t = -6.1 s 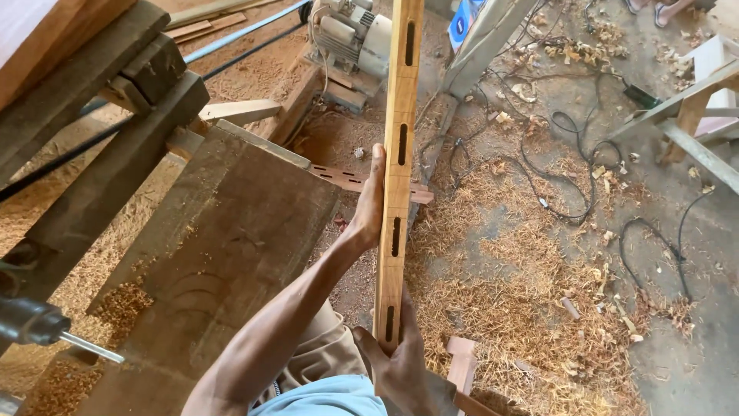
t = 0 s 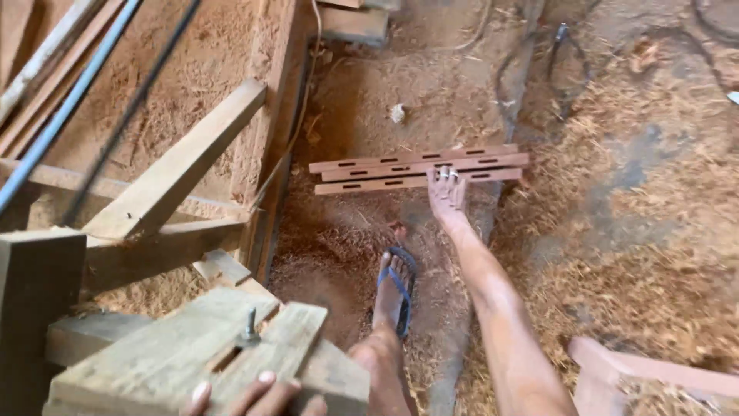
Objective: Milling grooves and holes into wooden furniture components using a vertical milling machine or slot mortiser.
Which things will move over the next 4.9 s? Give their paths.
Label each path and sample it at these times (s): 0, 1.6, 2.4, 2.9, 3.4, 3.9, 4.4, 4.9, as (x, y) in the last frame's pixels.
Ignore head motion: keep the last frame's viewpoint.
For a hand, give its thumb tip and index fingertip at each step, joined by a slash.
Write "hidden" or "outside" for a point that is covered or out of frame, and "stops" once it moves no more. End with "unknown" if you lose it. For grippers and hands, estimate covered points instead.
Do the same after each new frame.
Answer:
left hand: (304, 406)/(301, 387) outside outside outside outside outside outside outside
right hand: (438, 187)/(434, 167) outside unknown

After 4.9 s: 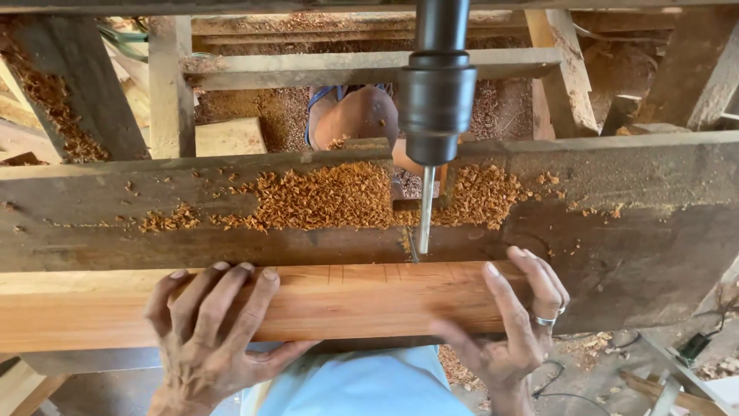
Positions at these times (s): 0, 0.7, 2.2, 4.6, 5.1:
reddish wooden plank with pencil marks: (219, 306) (220, 296) (221, 286) (229, 344) (247, 254)
left hand: (310, 332)/(266, 275) (333, 321)/(293, 265) (337, 317)/(297, 259) (340, 383)/(290, 325) (348, 270)/(321, 238)
right hand: (445, 309)/(496, 268) (427, 318)/(484, 259) (438, 312)/(493, 249) unknown

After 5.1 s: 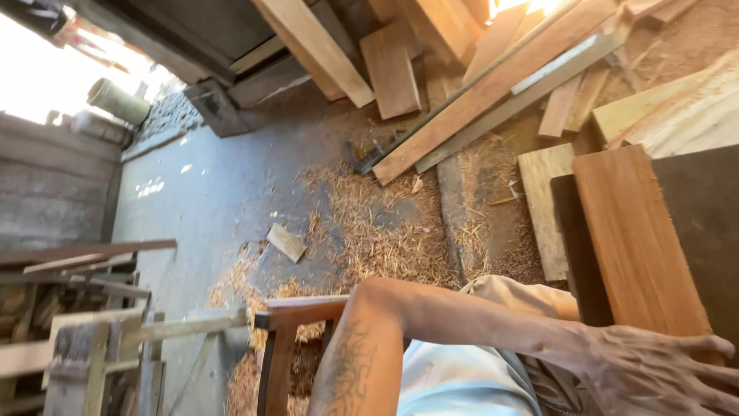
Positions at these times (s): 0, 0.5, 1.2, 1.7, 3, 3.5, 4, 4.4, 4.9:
reddish wooden plank with pencil marks: (664, 335) (653, 371) outside outside outside outside outside outside outside

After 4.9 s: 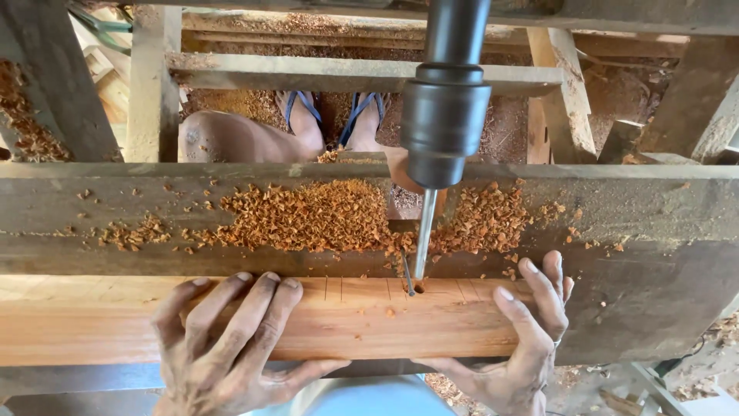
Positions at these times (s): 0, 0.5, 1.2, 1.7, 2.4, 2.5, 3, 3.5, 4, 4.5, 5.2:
reddish wooden plank with pencil marks: (208, 320) (206, 309) (205, 302) (204, 290) (201, 303) (201, 303) (200, 295) (198, 301) (197, 301) (190, 315) (186, 306)
left hand: (335, 351)/(288, 285) (337, 343)/(291, 275) (338, 341)/(289, 270) (339, 335)/(288, 262) (335, 342)/(288, 273) (335, 340)/(288, 272) (336, 335)/(285, 262) (333, 337)/(283, 268) (335, 334)/(283, 261) (328, 346)/(275, 278) (327, 341)/(273, 274)
right hand: (422, 355)/(507, 296) (430, 350)/(510, 288) (431, 340)/(512, 280) (430, 331)/(518, 268) (428, 344)/(511, 282) (429, 343)/(510, 280) (431, 335)/(515, 269) (427, 343)/(508, 280) (427, 338)/(517, 274) (416, 346)/(499, 284) (415, 343)/(497, 280)

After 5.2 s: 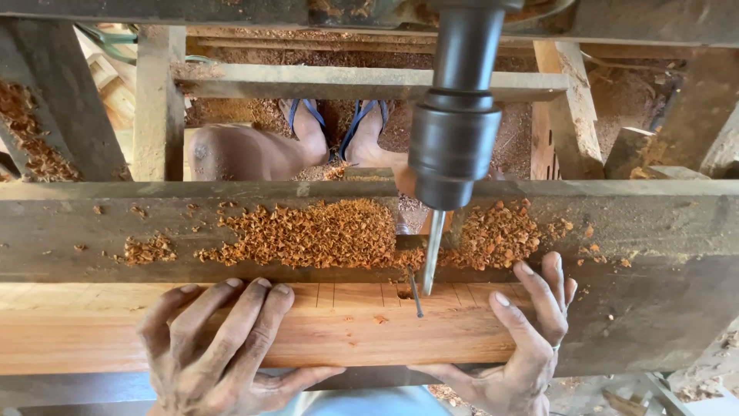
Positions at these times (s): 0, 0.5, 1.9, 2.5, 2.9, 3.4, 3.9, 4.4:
reddish wooden plank with pencil marks: (194, 327) (194, 317) (195, 331) (195, 323) (193, 319) (199, 309) (194, 322) (196, 336)

